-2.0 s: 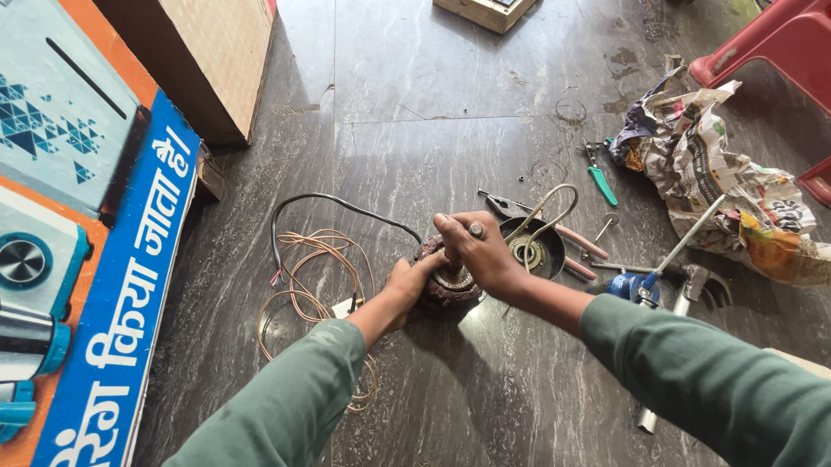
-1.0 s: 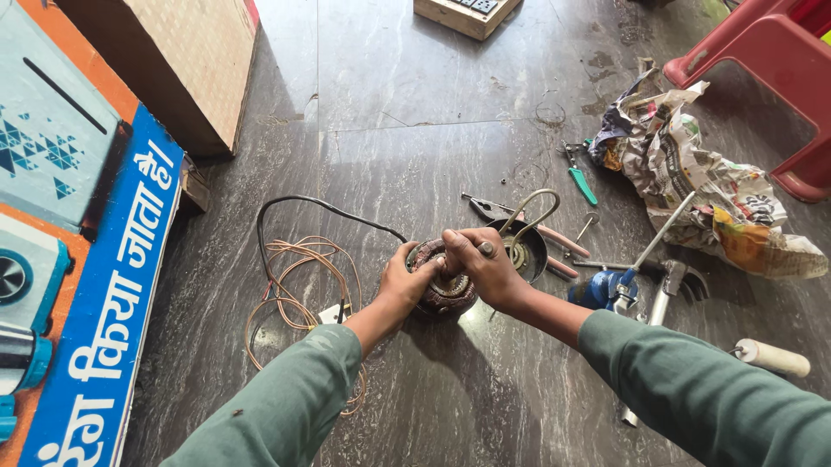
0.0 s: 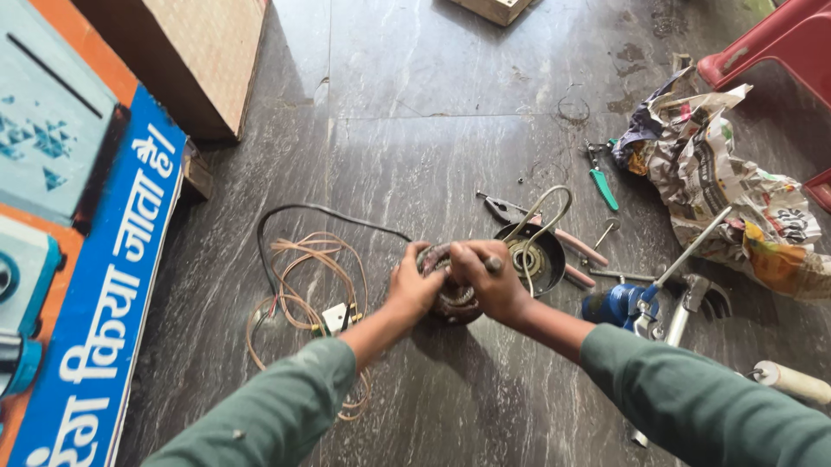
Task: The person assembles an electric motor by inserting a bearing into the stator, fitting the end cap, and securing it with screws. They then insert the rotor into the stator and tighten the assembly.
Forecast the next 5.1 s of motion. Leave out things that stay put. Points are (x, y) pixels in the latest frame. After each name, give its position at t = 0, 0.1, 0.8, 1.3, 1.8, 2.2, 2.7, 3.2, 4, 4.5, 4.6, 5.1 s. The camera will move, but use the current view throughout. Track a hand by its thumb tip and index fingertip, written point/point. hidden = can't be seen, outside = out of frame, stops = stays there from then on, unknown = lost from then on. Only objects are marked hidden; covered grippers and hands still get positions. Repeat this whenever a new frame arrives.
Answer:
copper-wound motor stator with rotor shaft: (452, 284) (445, 288) (449, 284) (451, 290) (453, 291) (449, 277) (446, 274) (449, 273) (439, 259) (438, 264) (441, 265) (445, 264)
left hand: (443, 272)/(427, 246) (442, 267)/(431, 240) (439, 282)/(433, 248) (438, 290)/(428, 249) (437, 290)/(434, 244) (439, 275)/(438, 235) (437, 267)/(435, 235) (435, 260)/(414, 242) (433, 241)/(403, 239) (430, 245)/(405, 243) (432, 247)/(410, 244) (437, 246)/(417, 240)
right hand: (454, 248)/(457, 276) (441, 261)/(443, 266) (461, 295)/(467, 284) (463, 298)/(490, 275) (463, 298)/(493, 274) (462, 287)/(489, 270) (461, 284)/(481, 272) (459, 284)/(482, 278) (449, 257)/(485, 254) (449, 265)/(480, 262) (454, 269)/(480, 266) (458, 267)/(484, 271)

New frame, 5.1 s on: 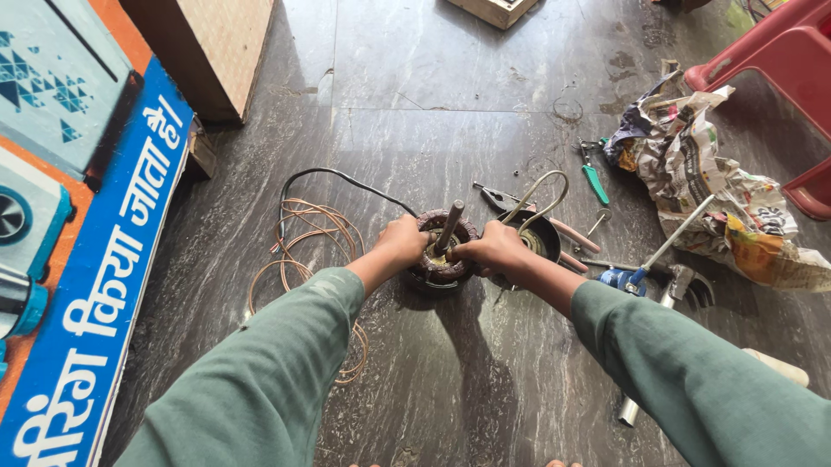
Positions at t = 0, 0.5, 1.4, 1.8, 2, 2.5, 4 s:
left hand: (433, 236)/(413, 230) (432, 233)/(411, 224) (432, 230)/(410, 223) (431, 227)/(413, 190) (433, 248)/(420, 192) (463, 276)/(440, 208) (450, 279)/(424, 198)
right hand: (452, 255)/(478, 261) (451, 255)/(475, 264) (455, 245)/(479, 252) (430, 242)/(453, 190) (428, 228)/(453, 183) (434, 200)/(432, 222) (461, 238)/(443, 180)

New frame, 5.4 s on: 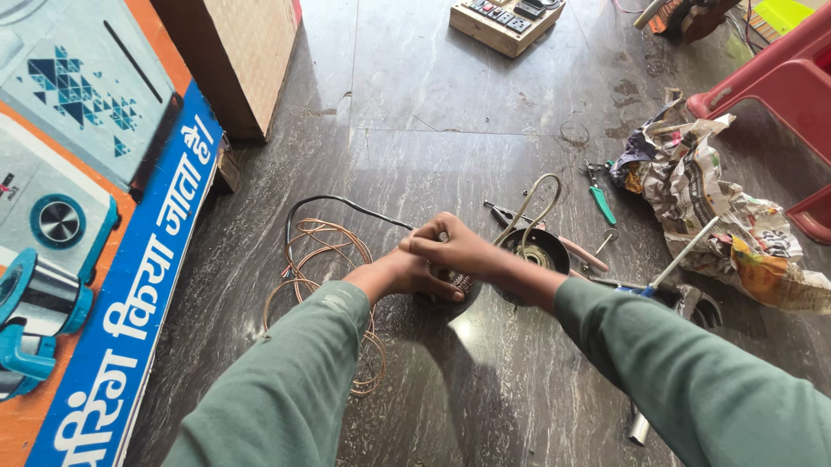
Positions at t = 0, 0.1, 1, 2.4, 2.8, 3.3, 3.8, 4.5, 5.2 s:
pink-handled pliers: (545, 236) (545, 236) (545, 236) (545, 236) (545, 236) (545, 236) (545, 236) (542, 238) (557, 194)
left hand: (457, 299)/(450, 250) (460, 301)/(454, 250) (457, 286)/(422, 240) (468, 286)/(435, 220) (464, 292)/(445, 228) (462, 291)/(443, 228) (463, 255)/(431, 213) (488, 246)/(478, 247) (480, 215)/(470, 219)
right hand: (407, 245)/(417, 247) (411, 231)/(414, 250) (422, 224)/(425, 252) (448, 229)/(436, 222) (409, 217)/(426, 249) (414, 206)/(426, 241) (521, 232)/(520, 207) (566, 287)/(560, 240) (562, 254)/(578, 233)

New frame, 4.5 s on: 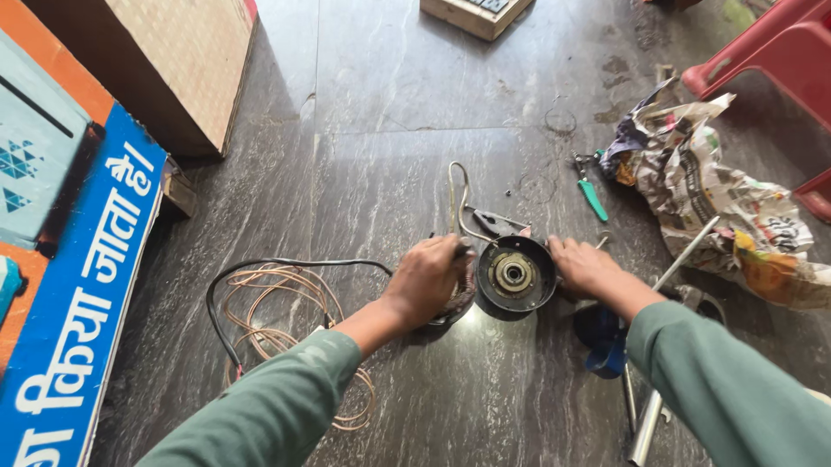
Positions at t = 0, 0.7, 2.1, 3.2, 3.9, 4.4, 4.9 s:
copper-wound motor stator with rotor shaft: (445, 288) (437, 280) (439, 276) (424, 277) stops
pink-handled pliers: (530, 239) (530, 203) (549, 224) (550, 239) stops
left hand: (468, 257)/(458, 258) (459, 223)/(449, 226) (460, 222)/(452, 224) (432, 309)/(394, 230) (410, 276)/(394, 252) (412, 273)/(388, 253) (412, 272)/(389, 266)
right hand: (560, 285)/(552, 235) (549, 262)/(566, 236) (549, 249)/(555, 260) (506, 255)/(496, 216) (435, 286)/(454, 256) (443, 288)/(452, 251) (439, 282)/(465, 248)

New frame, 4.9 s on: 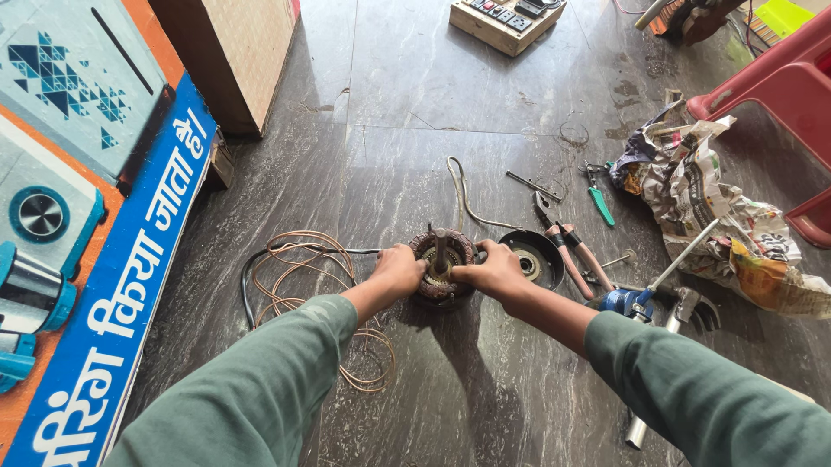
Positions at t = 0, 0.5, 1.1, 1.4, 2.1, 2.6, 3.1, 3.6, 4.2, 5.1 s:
copper-wound motor stator with rotor shaft: (440, 266) (439, 263) (438, 264) (439, 263) (443, 266) (448, 266) (458, 267) (456, 269) (448, 267) (439, 267)
left hand: (425, 264)/(402, 257) (424, 257)/(407, 257) (427, 254)/(410, 258) (432, 251)/(413, 258) (434, 259)/(412, 256) (435, 258)/(409, 247) (449, 259)/(419, 237) (440, 260)/(418, 239) (432, 255)/(405, 240) (424, 256)/(399, 248)
right hand: (452, 273)/(478, 244) (451, 266)/(478, 273) (450, 261)/(481, 268) (450, 261)/(476, 270) (459, 272)/(479, 282) (463, 272)/(483, 273) (476, 274)/(478, 280) (559, 257)/(571, 249) (538, 290)/(565, 274) (541, 301)/(527, 270)

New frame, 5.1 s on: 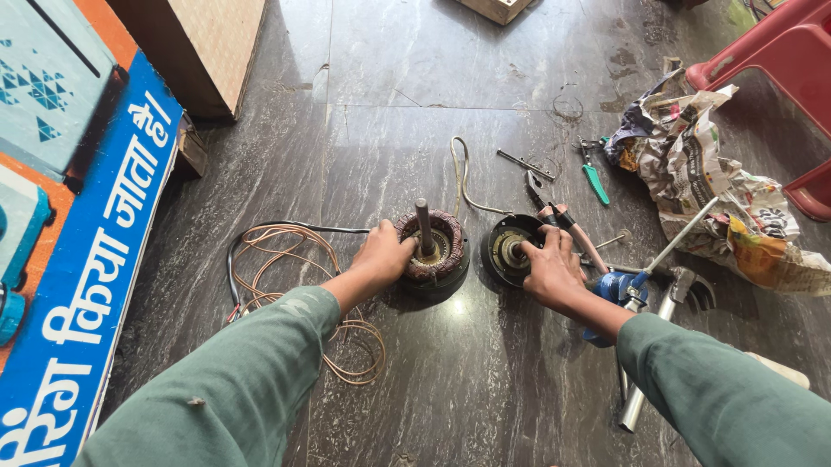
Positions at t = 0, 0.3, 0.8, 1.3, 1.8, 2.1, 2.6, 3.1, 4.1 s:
left hand: (414, 240)/(388, 232) (413, 240)/(388, 231) (417, 273)/(409, 262) (436, 257)/(387, 228) (452, 273)/(423, 207) (450, 267)/(420, 208) (451, 270)/(421, 216) (459, 275)/(423, 215) (454, 259)/(430, 202)
right hand: (534, 282)/(520, 251) (531, 276)/(523, 246) (532, 290)/(524, 262) (489, 276)/(497, 249) (394, 197)/(400, 226) (402, 192)/(407, 225) (406, 193)/(411, 227) (400, 201)/(403, 229) (410, 189)/(408, 218)

